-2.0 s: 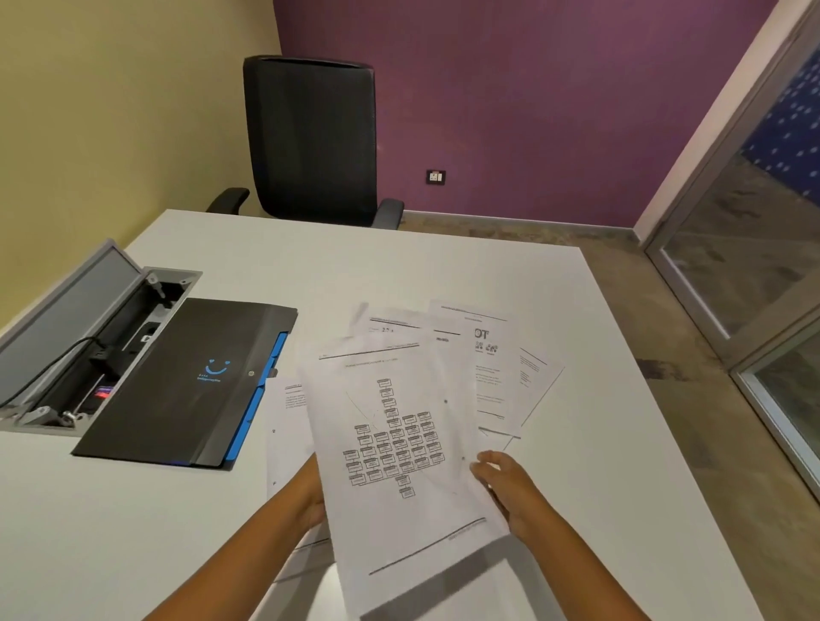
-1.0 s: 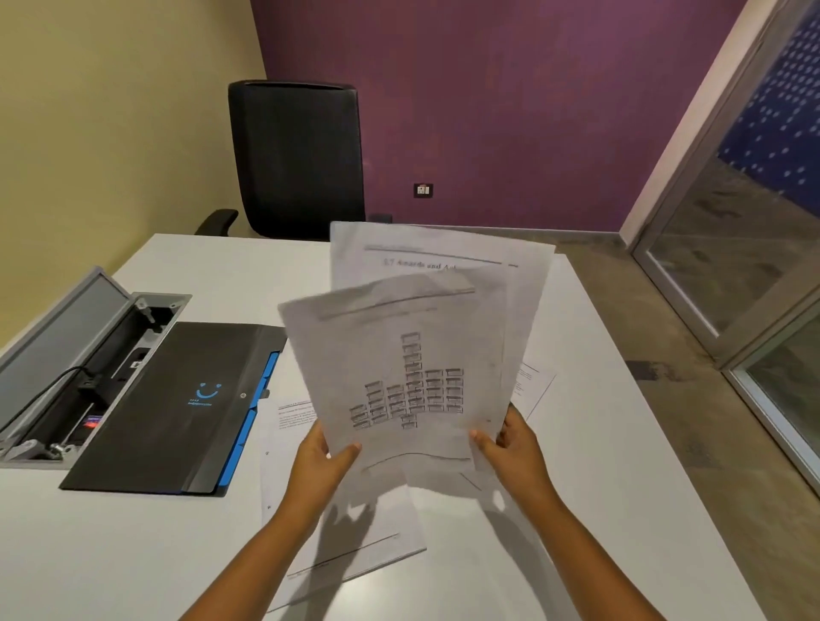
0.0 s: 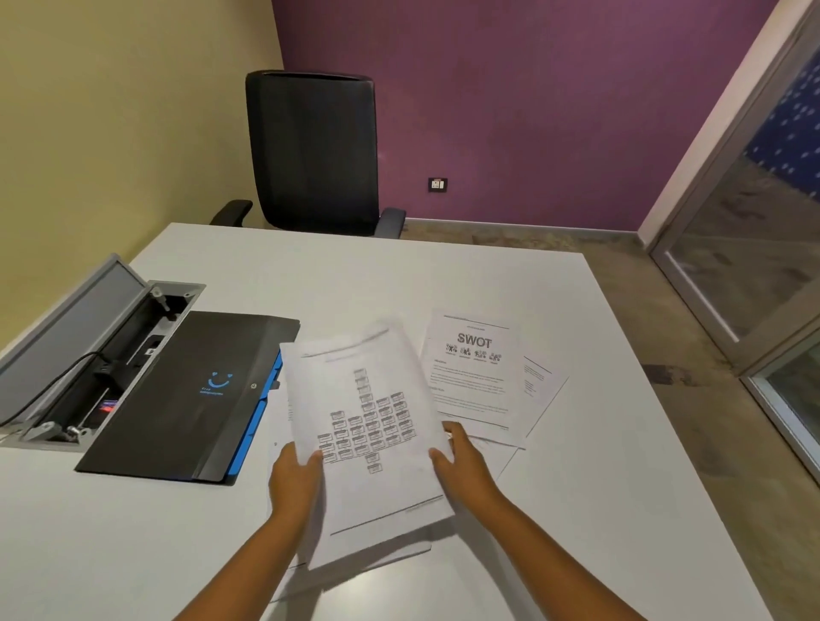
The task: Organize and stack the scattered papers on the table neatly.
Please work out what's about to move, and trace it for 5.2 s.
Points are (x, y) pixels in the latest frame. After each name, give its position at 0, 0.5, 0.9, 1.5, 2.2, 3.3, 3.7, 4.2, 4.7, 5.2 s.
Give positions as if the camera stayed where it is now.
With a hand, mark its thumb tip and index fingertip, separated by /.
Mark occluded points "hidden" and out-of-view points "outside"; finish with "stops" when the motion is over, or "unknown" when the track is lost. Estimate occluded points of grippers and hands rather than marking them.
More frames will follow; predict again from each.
stack of printed papers: (365, 435) (360, 475) (344, 412) (378, 432) (380, 422) (371, 450) stops
SWOT printed sheets: (473, 375) (473, 375) (473, 375) (473, 375) (473, 375) (473, 375) (498, 397) (500, 385) (503, 418) (516, 424)
left hand: (317, 450)/(305, 446) (311, 505)/(300, 499) (328, 441)/(315, 426) (349, 435)/(341, 403) (335, 485)/(329, 483) (305, 485)/(314, 481) (311, 476)/(326, 473) (320, 489)/(336, 488) (322, 494)/(339, 491) (327, 488)/(346, 484)
right hand: (432, 446)/(436, 426) (423, 526)/(418, 511) (422, 469)/(422, 445) (421, 429)/(431, 407) (428, 501)/(426, 480) (476, 481)/(483, 476) (495, 478)/(494, 473) (508, 487)/(498, 448) (516, 514)/(523, 481) (457, 522)/(462, 477)

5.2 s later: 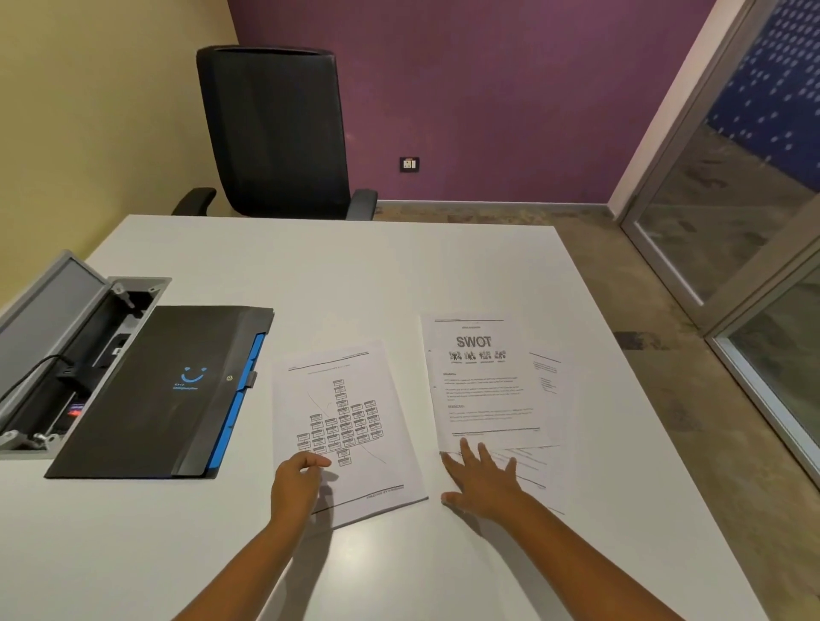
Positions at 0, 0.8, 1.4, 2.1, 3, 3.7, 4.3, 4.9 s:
SWOT printed sheets: (482, 388) (394, 439) (350, 396) (369, 433) hidden hidden hidden hidden
printed text sheet: (548, 403) (548, 403) (505, 414) (503, 415) (383, 432) (393, 337) (390, 416) (386, 400)
left hand: (311, 472)/(330, 467) (342, 473)/(348, 472) (302, 446)/(302, 442) (315, 471)/(320, 471) (332, 452)/(337, 476) (334, 412)/(337, 394) (338, 382)/(334, 365) (350, 388)/(345, 361)
right hand: (442, 493)/(446, 450) (386, 514)/(360, 511) (504, 475)/(505, 424) (471, 477)/(495, 437) (407, 538)/(381, 491) (458, 396)/(456, 381) (440, 387)/(447, 371) (425, 416)/(423, 397)

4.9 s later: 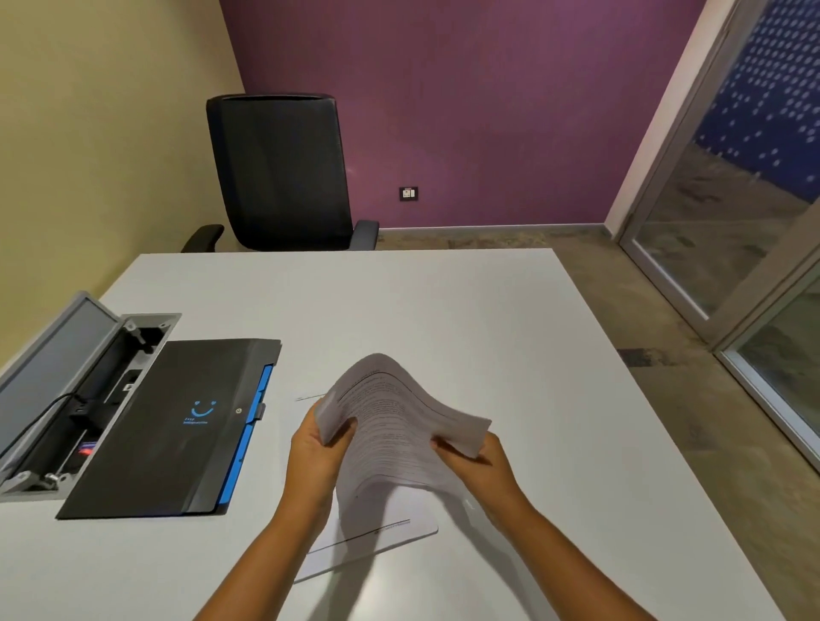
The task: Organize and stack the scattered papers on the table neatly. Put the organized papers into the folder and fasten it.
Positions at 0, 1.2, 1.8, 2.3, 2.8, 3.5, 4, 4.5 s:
stack of printed papers: (369, 528) (364, 470) (386, 379) (406, 418) (416, 422) (397, 444) (397, 458) (423, 451)
printed text sheet: (395, 429) (368, 472) hidden hidden hidden hidden hidden hidden
left hand: (358, 418)/(353, 391) (320, 518)/(289, 528) (348, 446)/(342, 431) (361, 393)/(351, 368) (377, 445)/(373, 430) (358, 475)/(355, 480) (359, 509)/(352, 507) (243, 463)/(237, 462)
right hand: (434, 443)/(431, 424) (429, 505)/(436, 508) (447, 455)/(446, 426) (438, 405)/(448, 387) (450, 447)/(459, 437) (455, 492)/(451, 487) (438, 522)/(438, 503) (466, 523)/(464, 508)

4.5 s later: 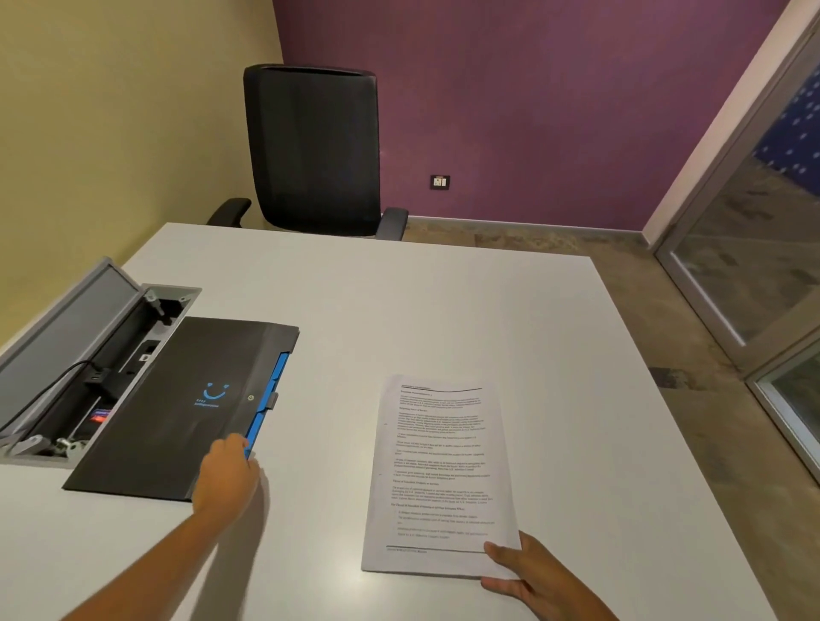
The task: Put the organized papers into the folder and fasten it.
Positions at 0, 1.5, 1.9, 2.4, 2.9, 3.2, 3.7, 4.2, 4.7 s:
black and blue folder: (188, 407) (191, 405) (195, 403) (300, 393) (356, 411) (355, 419) (392, 452) (400, 468) (407, 472)
stack of printed papers: (441, 471) (441, 472) (441, 473) (484, 422) (488, 386) (460, 406) (463, 453) hidden hidden
left hand: (251, 456)/(244, 453) (239, 476)/(207, 438) (218, 458)/(218, 445) (283, 453)/(292, 403) (356, 445)/(354, 384) (365, 454)/(365, 391) (429, 519)/(423, 441) (451, 536)/(438, 539) (412, 575)/(376, 486)
right hand: (478, 553)/(475, 531) (479, 553)/(474, 530) (480, 551)/(477, 528) (510, 496)/(513, 476) (493, 464)/(507, 426) (467, 485)/(486, 449) (444, 508)/(440, 474) (423, 508)/(412, 528) (481, 506)/(490, 469)

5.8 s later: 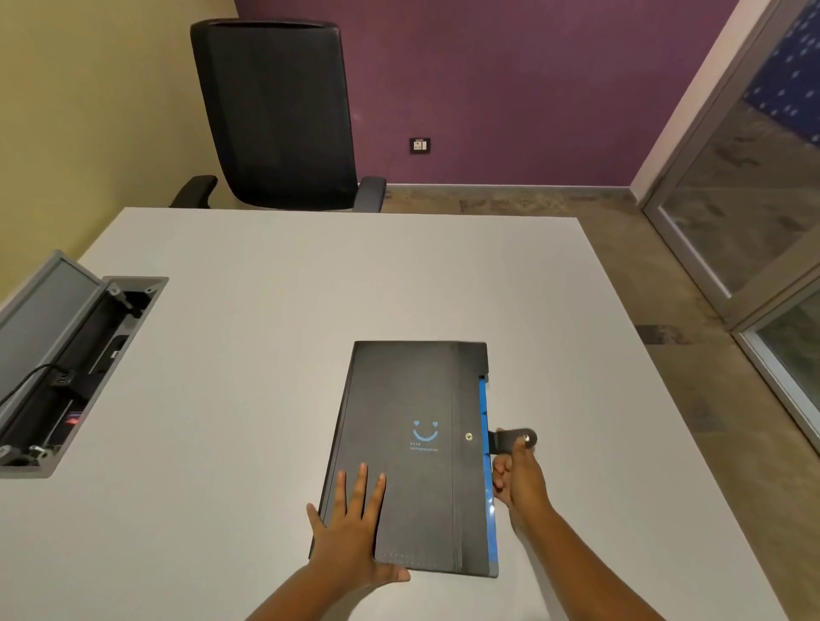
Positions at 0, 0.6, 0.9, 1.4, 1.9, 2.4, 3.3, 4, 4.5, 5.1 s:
black and blue folder: (410, 453) (411, 452) (411, 453) (410, 450) (409, 450) (389, 441) (201, 415) (195, 406) (165, 397) (159, 389)
left hand: (414, 539)/(367, 460) (411, 549)/(373, 461) (410, 545)/(374, 461) (413, 561)/(373, 462) (413, 564)/(375, 465) (372, 587)/(382, 473) (188, 508)/(177, 445) (202, 503)/(239, 449) (213, 462)/(234, 412) (235, 439)/(243, 405)
right hand: (512, 438)/(491, 446) (494, 443)/(490, 466) (477, 433)/(483, 467) (463, 433)/(480, 457) (461, 460)/(485, 484) (435, 484)/(434, 467) (439, 468)/(431, 493) (460, 500)/(447, 492) (455, 513)/(446, 488) (452, 496)/(443, 485)

